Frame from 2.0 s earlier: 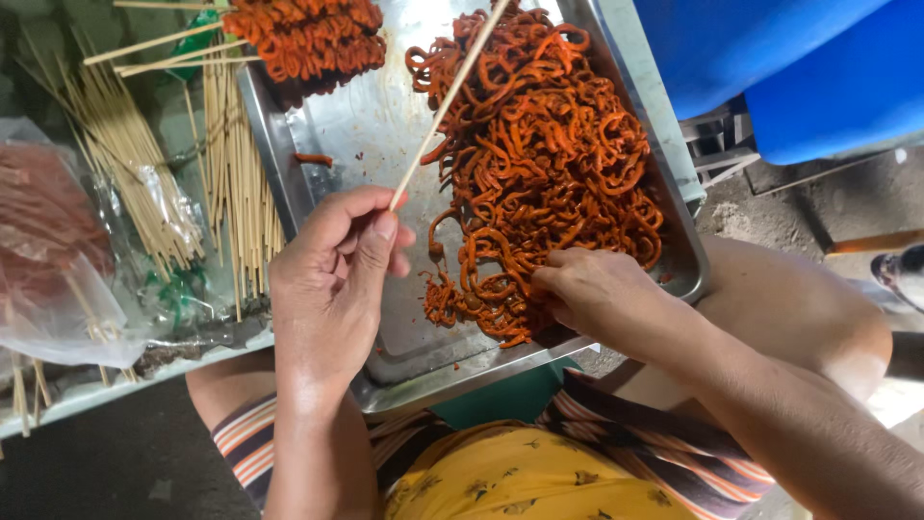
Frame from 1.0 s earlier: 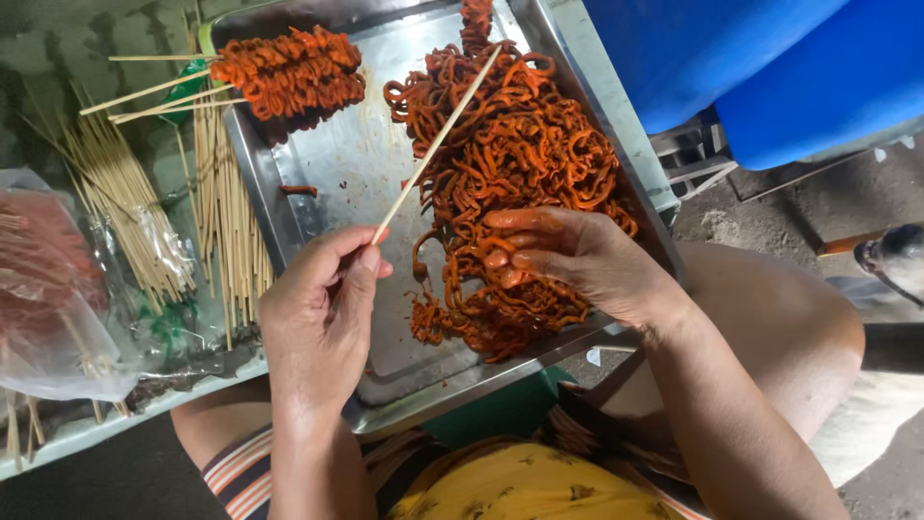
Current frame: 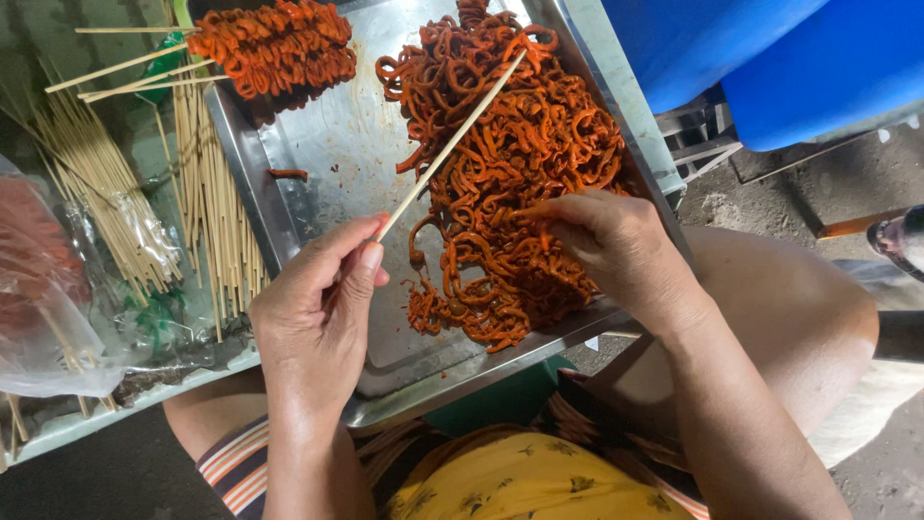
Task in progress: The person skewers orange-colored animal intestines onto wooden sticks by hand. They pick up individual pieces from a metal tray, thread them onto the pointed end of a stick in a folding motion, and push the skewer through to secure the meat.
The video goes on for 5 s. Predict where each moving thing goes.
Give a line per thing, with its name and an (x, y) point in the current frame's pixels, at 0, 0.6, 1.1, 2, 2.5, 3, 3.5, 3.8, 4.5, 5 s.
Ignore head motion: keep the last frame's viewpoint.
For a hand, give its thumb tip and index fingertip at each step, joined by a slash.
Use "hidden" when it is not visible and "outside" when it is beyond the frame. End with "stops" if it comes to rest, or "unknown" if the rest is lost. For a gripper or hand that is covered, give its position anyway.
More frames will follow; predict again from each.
wooden skewer: (406, 205) (424, 237) (431, 259) (459, 275) (458, 275) (445, 275) (443, 276) (447, 271) (450, 277) (451, 284)
orange intestine strand: (531, 217) (556, 199) (569, 195) (565, 211) (591, 207) (586, 207) (572, 211) (583, 206) (584, 196) (579, 204)
left hand: (378, 253)/(371, 218) (407, 262)/(403, 241) (419, 278)/(413, 251) (444, 294)/(464, 248) (446, 295)/(466, 247) (435, 294)/(453, 244) (432, 291)/(447, 248) (433, 289)/(452, 243) (433, 296)/(459, 249) (440, 297)/(456, 254)
right hand: (541, 224)/(535, 201) (560, 231)/(553, 189) (568, 220)/(560, 184) (609, 185)/(599, 158) (622, 169)/(601, 152) (613, 179)/(589, 164) (608, 180)/(596, 166) (616, 179)/(601, 162) (618, 180)/(612, 156) (620, 188)/(611, 170)

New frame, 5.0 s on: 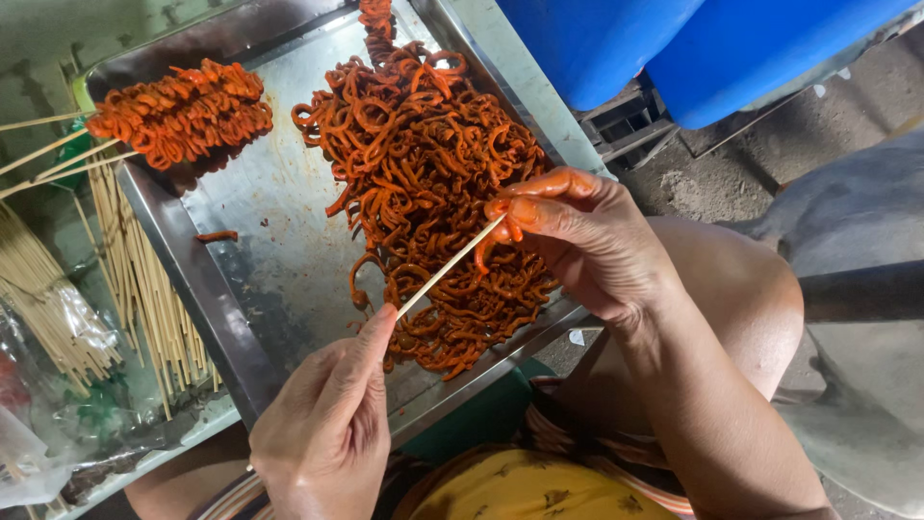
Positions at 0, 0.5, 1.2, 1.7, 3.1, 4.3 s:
orange intestine strand: (498, 231) (506, 219) (500, 207) (495, 211) (494, 222) (490, 222)
right hand: (532, 211)/(524, 193) (545, 177)/(518, 187) (543, 200)/(530, 175) (536, 208)/(525, 184) (529, 203)/(517, 183) (511, 225)/(504, 191)

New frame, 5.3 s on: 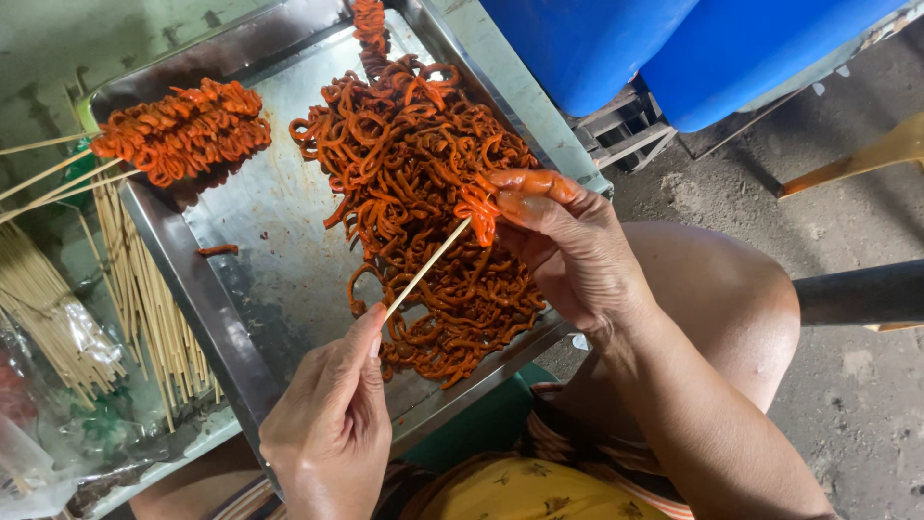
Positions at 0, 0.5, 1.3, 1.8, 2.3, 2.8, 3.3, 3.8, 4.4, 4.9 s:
wooden skewer: (370, 338) (367, 335) (382, 328) (390, 327) (395, 310) (324, 272) (314, 286) (293, 283) (334, 301) (349, 308)
orange intestine strand: (479, 211) (474, 212) (482, 211) (493, 199) (434, 257) (322, 276) (314, 286) (292, 285) (339, 292) (361, 300)
orange intestine strand: hidden hidden hidden hidden hidden (398, 292) (382, 295) (431, 280) (458, 240) (463, 239)
left hand: (372, 338)/(367, 304) (367, 343)/(364, 303) (382, 331)/(378, 300) (391, 336)/(385, 311) (391, 332)/(381, 302) (310, 320)/(295, 305) (300, 326)/(285, 314) (280, 331)/(261, 317) (314, 327)/(304, 308) (330, 333)/(320, 310)
right hand: (524, 203)/(513, 184) (517, 210)/(513, 184) (515, 192)/(505, 174) (516, 178)/(498, 160) (456, 238)/(429, 230) (430, 273)/(423, 252) (390, 304)/(387, 288) (459, 299)/(435, 260) (484, 241)/(477, 213) (506, 207)/(513, 155)

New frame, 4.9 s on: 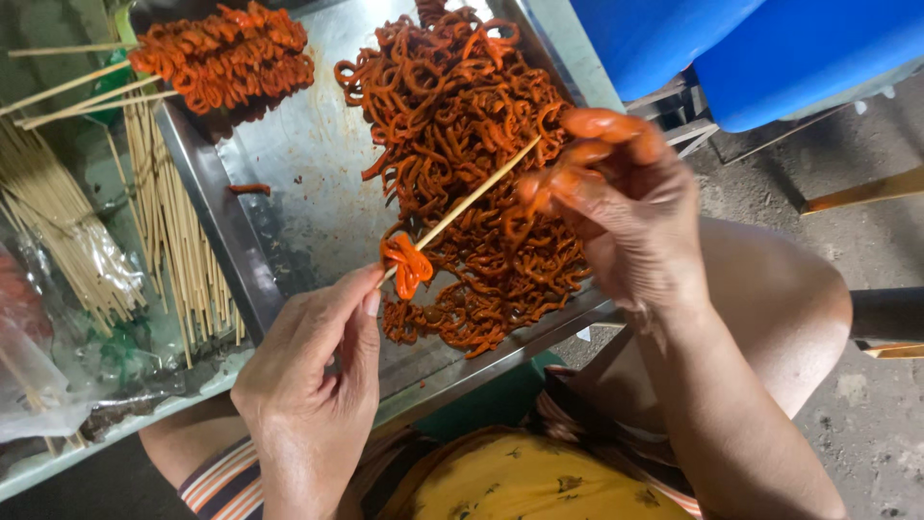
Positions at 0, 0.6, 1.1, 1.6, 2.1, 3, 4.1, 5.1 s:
wooden skewer: (393, 270) (393, 279) (385, 282) (400, 291) (369, 266) (400, 277) (399, 284) (412, 284)
orange intestine strand: (406, 263) (408, 274) (401, 276) (416, 285) (375, 268) (412, 274) (413, 280) (421, 282)
orange intestine strand: (525, 211) (542, 198) (545, 199) (543, 202) (518, 169) (543, 195) (542, 173) (522, 171)
left hand: (370, 293)/(365, 269) (371, 297)/(369, 270) (365, 294)/(359, 269) (381, 305)/(377, 280) (339, 296)/(329, 273) (378, 295)/(374, 270) (378, 294)/(370, 273) (390, 303)/(383, 279)
right hand: (571, 183)/(585, 129) (565, 164)/(549, 158) (561, 176)/(545, 166) (552, 186)/(535, 173) (559, 203)/(564, 176) (579, 167)/(575, 144) (574, 169)/(563, 151) (558, 183)/(502, 206)

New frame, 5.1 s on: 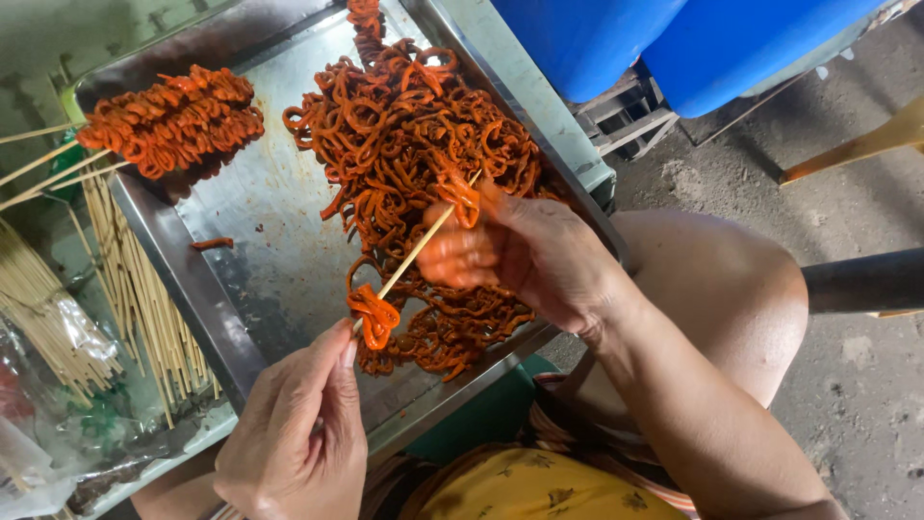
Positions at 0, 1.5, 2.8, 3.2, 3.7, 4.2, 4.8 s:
wooden skewer: (364, 318) (349, 320) (339, 327) (342, 327) (354, 313) (371, 314) (366, 311)
orange intestine strand: (372, 315) (363, 313) (355, 321) (359, 320) (370, 303) (389, 304) (380, 303)
orange intestine strand: (459, 194) (448, 189) (457, 211) (458, 215) (459, 190) (481, 194) (475, 194)
left hand: (346, 339)/(332, 318) (337, 336)/(326, 315) (321, 343)/(311, 322) (329, 346)/(321, 322) (346, 329)/(333, 306) (360, 322)/(349, 307) (356, 323)/(341, 304)
right hand: (503, 198)/(453, 226) (484, 217)/(482, 183) (498, 188)/(489, 173) (494, 196)/(487, 178) (523, 187)/(499, 166) (529, 175)/(521, 154) (513, 192)/(514, 166)

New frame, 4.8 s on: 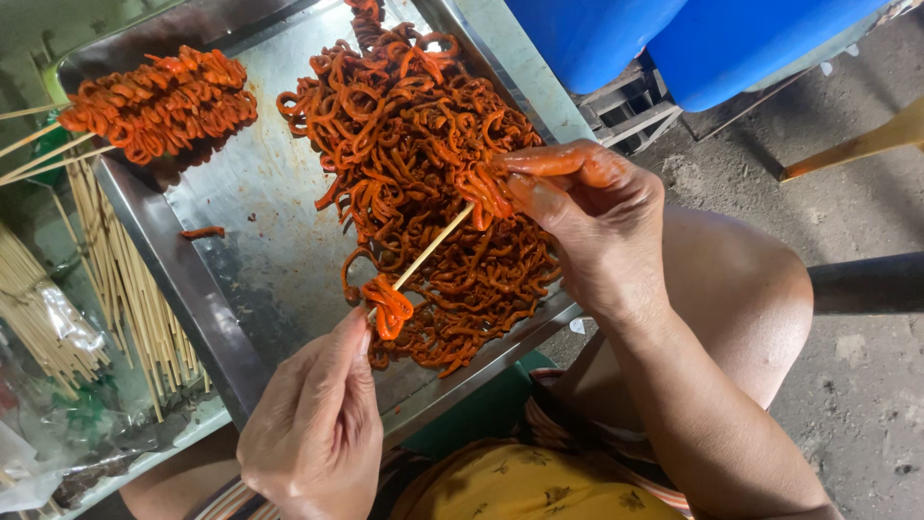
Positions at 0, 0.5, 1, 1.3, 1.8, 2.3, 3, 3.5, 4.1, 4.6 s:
wooden skewer: (372, 313) (391, 308) (390, 304) (391, 304) (374, 305) (282, 298) (280, 303) (282, 303) (267, 312) (252, 311)
orange intestine strand: (387, 305) (401, 299) (404, 289) (405, 290) (402, 277) (299, 270) (295, 280) (297, 280) (285, 283) (264, 284)
orange intestine strand: (485, 194) (460, 231) (424, 267) (421, 265) (420, 249) (314, 235) (310, 245) (313, 245) (300, 248) (279, 248)
orange intestine strand: hidden hidden hidden hidden hidden (381, 293) (396, 283) (477, 276) (441, 275) (373, 313)
left hand: (362, 325)/(347, 306) (377, 322)/(369, 305) (379, 321)/(370, 302) (382, 318)/(371, 302) (359, 327)/(350, 315) (265, 332)/(251, 327) (260, 334)/(247, 325) (264, 338)/(249, 323) (251, 334)/(235, 327) (233, 341)/(221, 340)
right hand: (524, 192)/(526, 166) (489, 219)/(484, 202) (450, 257)/(442, 238) (440, 281)/(425, 228) (455, 267)/(434, 202) (426, 284)/(389, 269) (420, 278)/(398, 260) (472, 278)/(471, 264) (457, 281)/(455, 264) (411, 297)/(392, 290)

